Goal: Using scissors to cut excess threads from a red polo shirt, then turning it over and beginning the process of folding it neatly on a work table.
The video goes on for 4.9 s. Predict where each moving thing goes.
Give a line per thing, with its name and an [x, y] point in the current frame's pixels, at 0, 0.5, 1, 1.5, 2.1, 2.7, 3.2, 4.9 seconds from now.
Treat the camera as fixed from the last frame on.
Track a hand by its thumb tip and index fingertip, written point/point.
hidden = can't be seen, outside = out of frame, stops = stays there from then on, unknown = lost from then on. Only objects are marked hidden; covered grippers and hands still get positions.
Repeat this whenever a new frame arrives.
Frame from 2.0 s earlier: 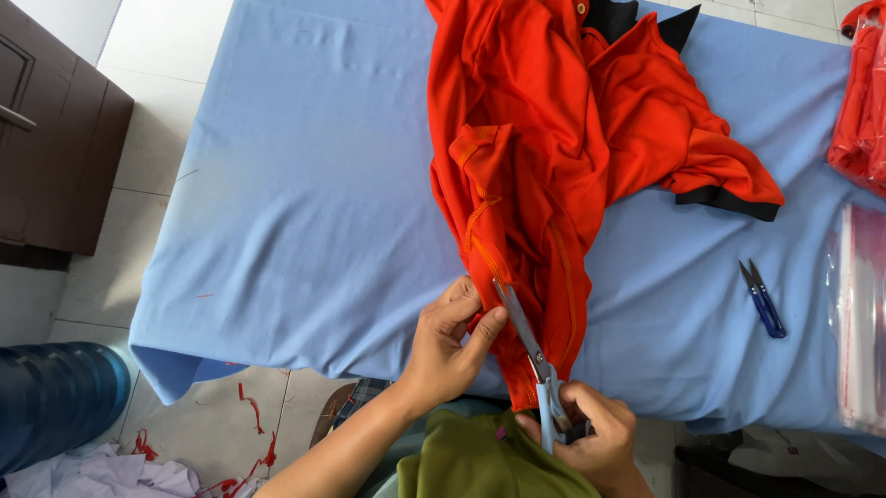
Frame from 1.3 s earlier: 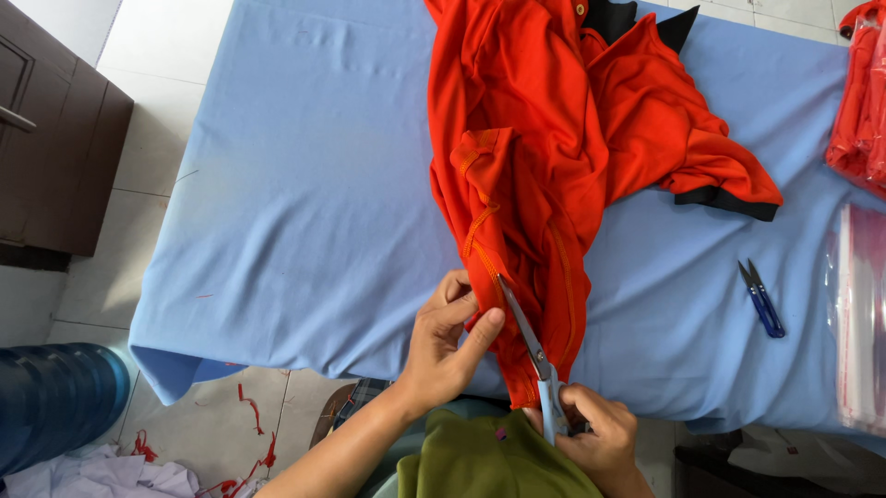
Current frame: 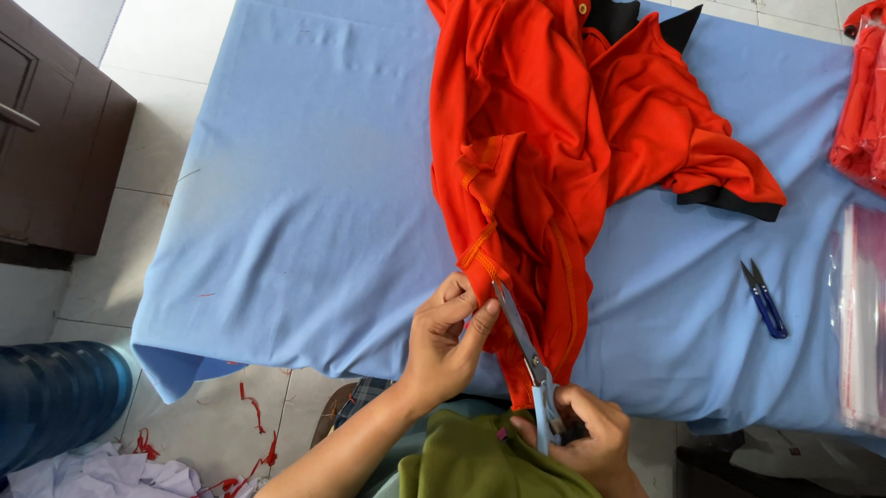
large scissors with light blue handles: [534, 365] [534, 361] [535, 361] [533, 360] [536, 359] [615, 361] [530, 314] [614, 328]
left hand: [496, 309]/[496, 327] [501, 317]/[485, 343] [493, 306]/[499, 319] [501, 316]/[503, 334] [504, 319]/[496, 343] [493, 318]/[495, 294] [385, 296]/[373, 264] [539, 274]/[500, 212]
right hand: [514, 425]/[557, 428] [513, 422]/[557, 426] [517, 419]/[555, 423] [512, 418]/[554, 422] [517, 415]/[552, 421] [560, 449]/[570, 377] [503, 357]/[532, 333] [577, 371]/[621, 358]

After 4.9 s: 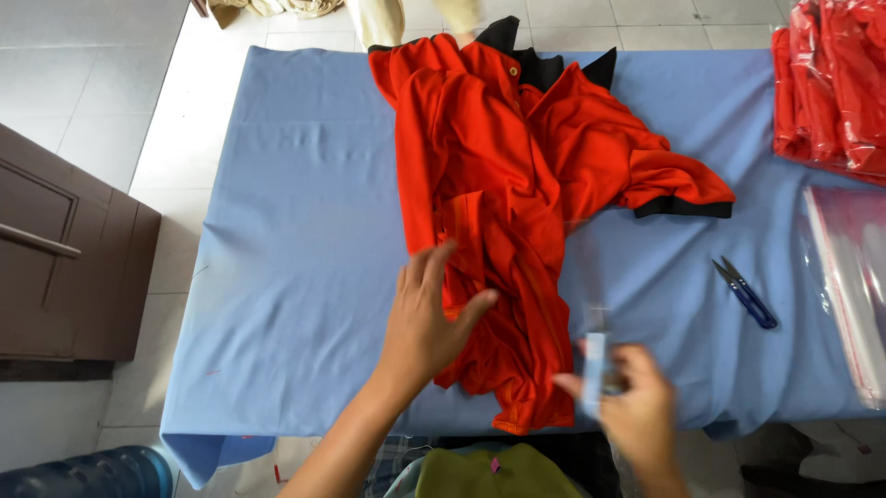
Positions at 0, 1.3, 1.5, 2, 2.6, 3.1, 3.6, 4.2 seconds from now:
large scissors with light blue handles: [595, 346] outside [562, 23] [486, 308] [509, 307] [497, 315] [547, 299] [591, 273]
left hand: [498, 308]/[456, 260] [467, 355]/[439, 377] [462, 378]/[437, 376] [493, 431]/[474, 429] [432, 385]/[420, 390] [484, 447]/[490, 436] [443, 377]/[435, 384] [479, 400]/[480, 379]
right hand: [569, 394]/[608, 373] outside [541, 102]/[559, 90] [466, 387]/[500, 368] [489, 386]/[514, 368] [478, 393]/[499, 379] [510, 375]/[535, 363] [552, 343]/[580, 332]

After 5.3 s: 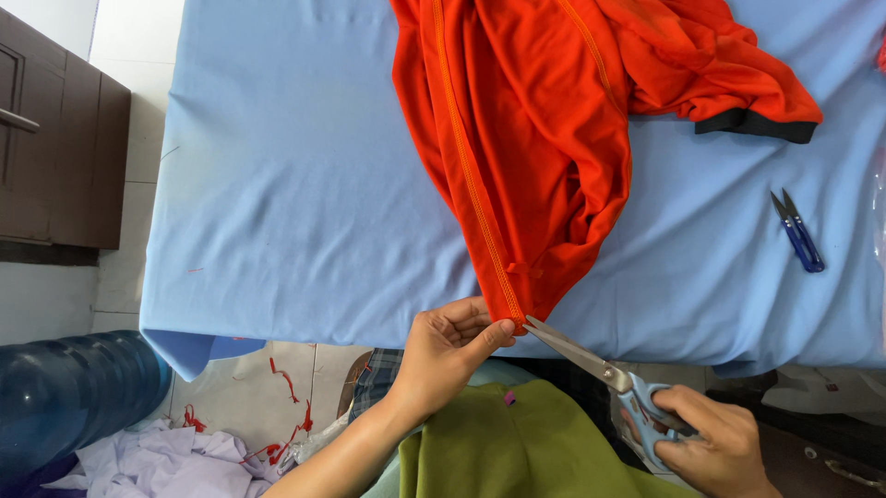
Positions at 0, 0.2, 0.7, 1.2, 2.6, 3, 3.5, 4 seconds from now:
large scissors with light blue handles: [612, 375] [614, 374] [620, 371] [615, 378] [597, 384] stops
left hand: [514, 333]/[523, 319] [511, 333]/[520, 321] [513, 334]/[521, 325] [514, 334]/[522, 328] [529, 335]/[535, 325] [527, 333]/[534, 323] [533, 338]/[542, 318] [535, 339]/[545, 319]
right hand: [644, 414]/[655, 418] [669, 417]/[664, 404] [687, 423]/[669, 400] [669, 424]/[660, 415] [608, 435]/[630, 434] [596, 427]/[624, 432] [621, 431]/[627, 432] [625, 440]/[626, 434]

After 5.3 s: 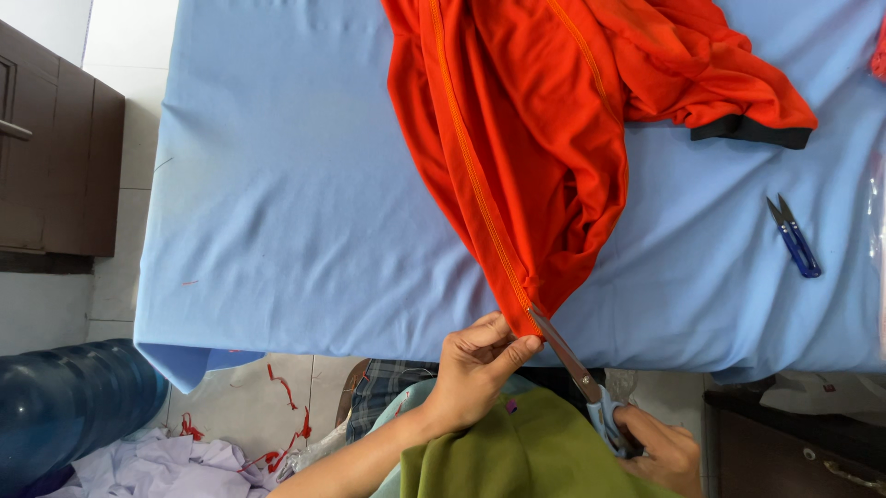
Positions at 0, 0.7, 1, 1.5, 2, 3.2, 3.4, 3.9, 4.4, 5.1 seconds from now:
large scissors with light blue handles: [587, 383] [581, 380] [576, 377] [575, 375] [571, 371] [568, 358] [568, 353] [572, 349] [571, 352] [566, 354]
left hand: [538, 349]/[543, 346] [534, 341]/[544, 336] [535, 342]/[545, 341] [534, 339]/[547, 338] [528, 328]/[542, 327] [527, 308]/[533, 333] [531, 311]/[535, 334] [535, 325]/[538, 332] [540, 332]/[542, 330] [517, 299]/[502, 334]
right hand: [625, 444]/[620, 441] [618, 432]/[605, 430] [591, 424]/[602, 433] [596, 436]/[600, 440] [575, 425]/[598, 428] [578, 415]/[601, 426] [574, 415]/[602, 420] [578, 403]/[604, 411] [579, 408]/[602, 419] [582, 407]/[597, 418]

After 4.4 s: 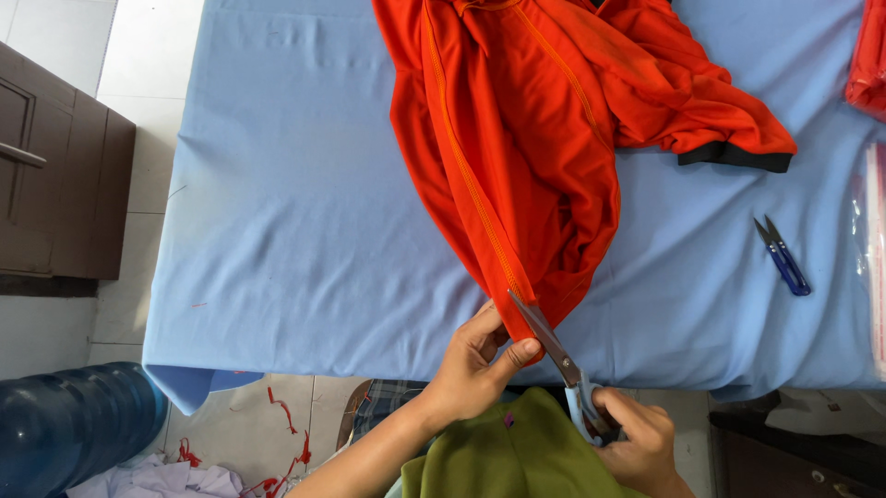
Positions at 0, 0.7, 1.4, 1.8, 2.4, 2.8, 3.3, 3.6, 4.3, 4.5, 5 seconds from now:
red polo shirt with black trim: [541, 125] [539, 121] [533, 123] [531, 121] [526, 119] [524, 117] [517, 117] stops
large scissors with light blue handles: [569, 369] [565, 371] [562, 355] [562, 352] [551, 335] [556, 333] [550, 329] [550, 326] [549, 325] [548, 321] [551, 318]
left hand: [538, 348]/[540, 346] [515, 316]/[501, 351] [524, 326]/[525, 336] [505, 303]/[509, 329] [511, 308]/[519, 310] [501, 294]/[508, 310] [504, 292]/[517, 298] [504, 296]/[518, 295] [495, 278]/[502, 294] [496, 286]/[508, 292] [498, 291]/[505, 298]
right hand: [579, 425]/[601, 436] [581, 424]/[597, 435] [570, 417]/[594, 429] [549, 407]/[586, 419] [536, 402]/[577, 399] [546, 383]/[581, 402] [533, 395]/[572, 392] [536, 389]/[574, 389] [534, 388]/[570, 386] [534, 386]/[571, 383] [544, 374]/[582, 386]

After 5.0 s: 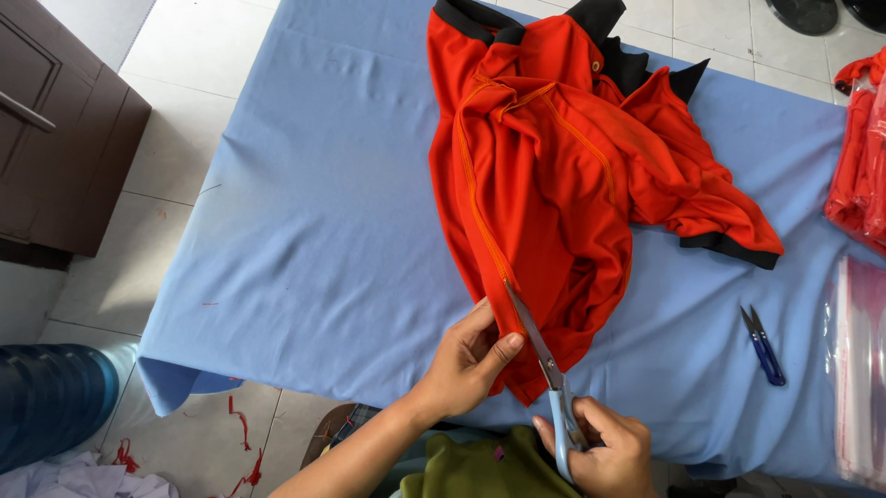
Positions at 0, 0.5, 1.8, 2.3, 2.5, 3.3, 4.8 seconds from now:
left hand: [520, 341]/[522, 348] [515, 328]/[524, 336] [506, 329]/[520, 330] [510, 335]/[511, 348] [503, 328]/[514, 331] [501, 329]/[509, 341] [511, 345]/[513, 359]
right hand: [539, 427]/[576, 444] [527, 443]/[569, 444] [531, 434]/[576, 435] [535, 421]/[577, 431] [539, 418]/[579, 435] [528, 441]/[572, 437] [535, 437]/[578, 449]

